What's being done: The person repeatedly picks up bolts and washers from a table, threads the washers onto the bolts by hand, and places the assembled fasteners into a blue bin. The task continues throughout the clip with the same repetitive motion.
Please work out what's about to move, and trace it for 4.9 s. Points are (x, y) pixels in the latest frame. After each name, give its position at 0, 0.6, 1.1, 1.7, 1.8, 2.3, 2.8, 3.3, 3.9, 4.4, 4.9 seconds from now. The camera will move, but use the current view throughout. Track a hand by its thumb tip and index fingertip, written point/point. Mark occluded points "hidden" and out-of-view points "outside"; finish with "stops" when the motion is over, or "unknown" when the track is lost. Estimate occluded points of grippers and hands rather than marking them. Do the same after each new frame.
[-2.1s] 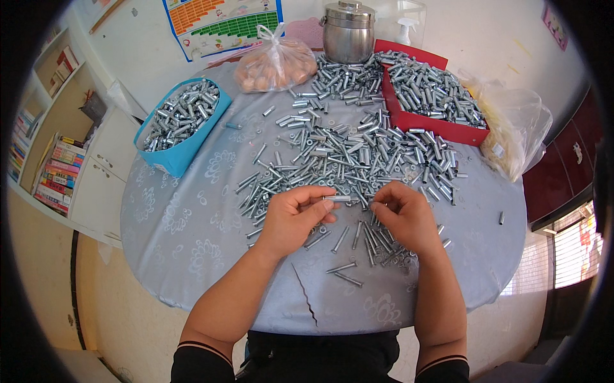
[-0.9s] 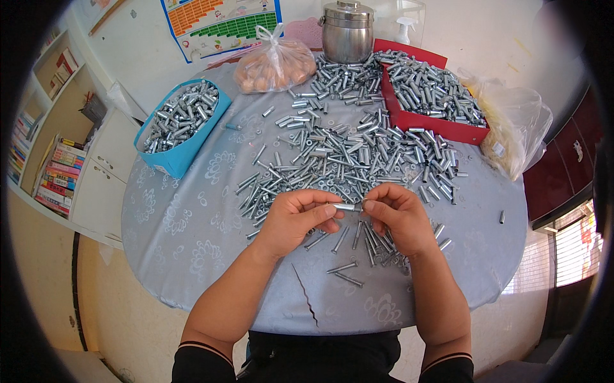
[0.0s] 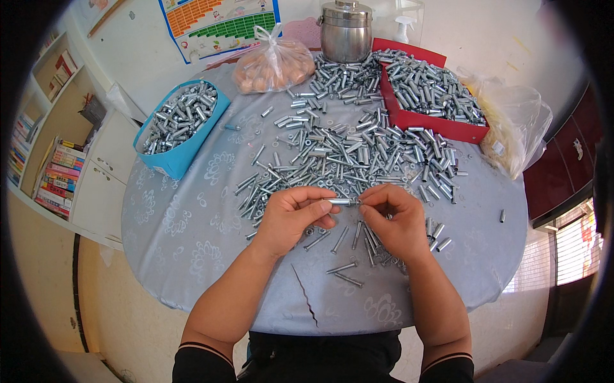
sleeved steel anchor bolt: (340, 201) (340, 202) (343, 202) (311, 180) (310, 180) (320, 186) (336, 197) (343, 205) (341, 202) stops
small hex nut: hidden hidden hidden hidden hidden (344, 225) (355, 198) (361, 206) (359, 202) stops
left hand: (327, 204)/(333, 194) (327, 205)/(334, 195) (329, 206)/(336, 195) (296, 183)/(304, 176) (294, 183)/(303, 175) (304, 188)/(311, 182) (322, 198)/(327, 191) (329, 207)/(335, 198) (326, 203)/(332, 194) stops
right hand: (364, 209)/(365, 204) (362, 212)/(364, 203) (362, 211)/(360, 199) (352, 229)/(336, 218) (348, 234)/(331, 223) (347, 230)/(349, 223) (355, 207)/(359, 195) (361, 200)/(360, 211) (361, 205)/(359, 205) (361, 200)/(360, 203) (358, 205)/(358, 208)

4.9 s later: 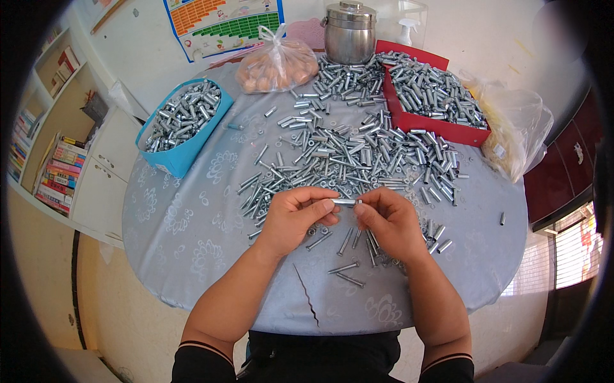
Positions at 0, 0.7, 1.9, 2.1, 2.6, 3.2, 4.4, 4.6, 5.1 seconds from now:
steel bolt: hidden hidden hidden hidden hidden (319, 189) (331, 193) stops
steel anchor sleeve: hidden hidden hidden hidden hidden hidden (371, 191) (367, 195) (387, 179)
left hand: (329, 203)/(335, 195) (328, 202)/(335, 195) (277, 170)/(280, 163) (292, 181)/(290, 176) (305, 199)/(300, 194) (313, 194)/(310, 188) (321, 202)/(318, 195) stops
right hand: (360, 206)/(360, 209) (359, 210)/(360, 206) (406, 174)/(398, 153) (408, 175)/(398, 162) (396, 179)/(388, 180) (415, 179)/(417, 162) (386, 201)/(378, 190) (380, 200)/(377, 190) (392, 189)/(384, 170)

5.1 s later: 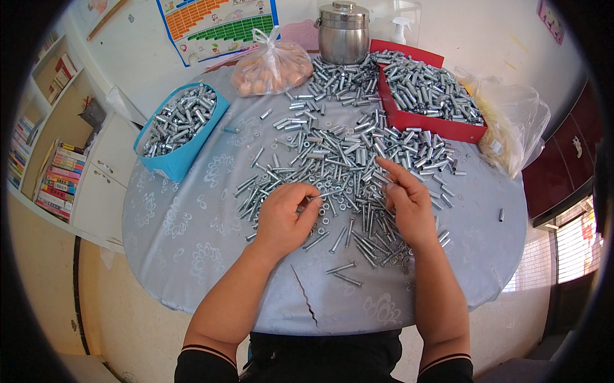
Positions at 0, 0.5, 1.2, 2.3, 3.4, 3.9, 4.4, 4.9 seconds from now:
steel anchor sleeve: (382, 178) (387, 182) (365, 188) (343, 197) (325, 189) (325, 190) (326, 192) (330, 195)
left hand: (318, 202)/(315, 196) (317, 203)/(316, 196) (319, 204)/(318, 198) (325, 208)/(332, 190) (314, 194)/(316, 186) stops
right hand: (387, 188)/(379, 170) (387, 187)/(388, 173) (374, 188)/(373, 181) (357, 206)/(355, 196) (411, 169)/(408, 170) (385, 238)/(379, 235) stops

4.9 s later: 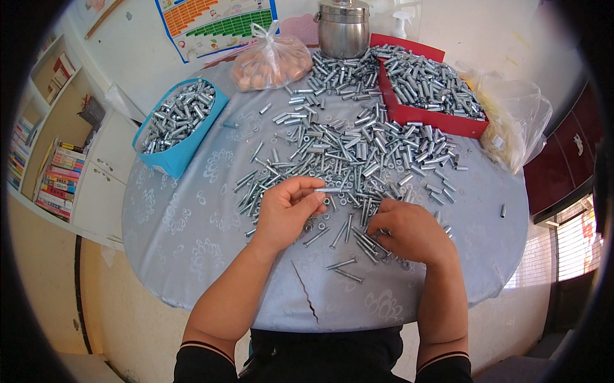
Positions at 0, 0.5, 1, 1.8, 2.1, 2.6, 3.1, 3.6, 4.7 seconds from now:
steel bolt: (331, 189) (334, 193) (335, 195) (340, 199) (330, 190) (333, 192) (338, 196) (340, 198) (314, 179)
steel anchor sleeve: (330, 189) (334, 193) (335, 195) (340, 199) (330, 190) (333, 192) (338, 196) (340, 198) (314, 179)
right hand: (384, 236)/(377, 233) (372, 200)/(375, 196) (355, 208)/(361, 202) (352, 210)/(355, 195) (364, 239)/(359, 233) (361, 248)/(356, 243) (361, 204)/(359, 198) (360, 203)/(359, 198) (340, 222)/(333, 217)

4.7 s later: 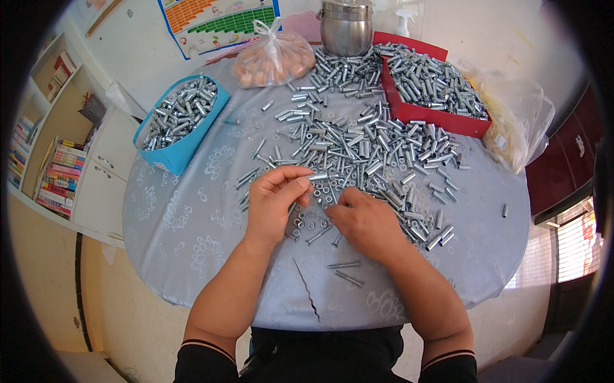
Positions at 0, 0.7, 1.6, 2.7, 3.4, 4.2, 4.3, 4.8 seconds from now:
steel bolt: (318, 176) (334, 188) (339, 193) (339, 192) (342, 195) hidden hidden hidden
steel anchor sleeve: (318, 176) (334, 188) (339, 193) (339, 192) (342, 195) hidden hidden hidden
left hand: (303, 181)/(309, 172) (322, 192)/(327, 182) (328, 198)/(333, 187) (326, 196)/(332, 185) (330, 199)/(334, 187) (288, 170)/(294, 162) (285, 168)/(291, 161) (315, 192)/(320, 181)
right hand: (342, 220)/(336, 215) (360, 198)/(359, 188) (360, 200)/(360, 199) (362, 196)/(361, 198) (357, 204)/(358, 196) (423, 161)/(417, 144) (425, 162)/(417, 149) (422, 166)/(412, 165)

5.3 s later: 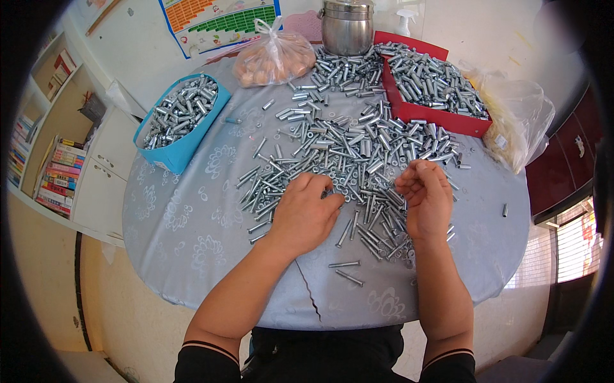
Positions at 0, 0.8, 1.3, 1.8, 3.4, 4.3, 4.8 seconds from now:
steel bolt: hidden (316, 185) (325, 194) (325, 187) (325, 175) (324, 175) (329, 177)
steel anchor sleeve: hidden hidden (391, 182) (353, 200) (325, 175) (324, 175) (329, 177)
left hand: (335, 212)/(341, 200) (321, 186)/(319, 181) (317, 180)/(319, 171) (312, 177)/(313, 168) (315, 181)/(318, 170) (314, 181)/(316, 171) (318, 185)/(321, 173)
right hand: (423, 165)/(414, 164) (401, 190)/(406, 181) (396, 190)/(394, 179) (360, 208)/(359, 196) (414, 164)/(414, 161) (403, 182)/(403, 176) (396, 179)/(396, 173)

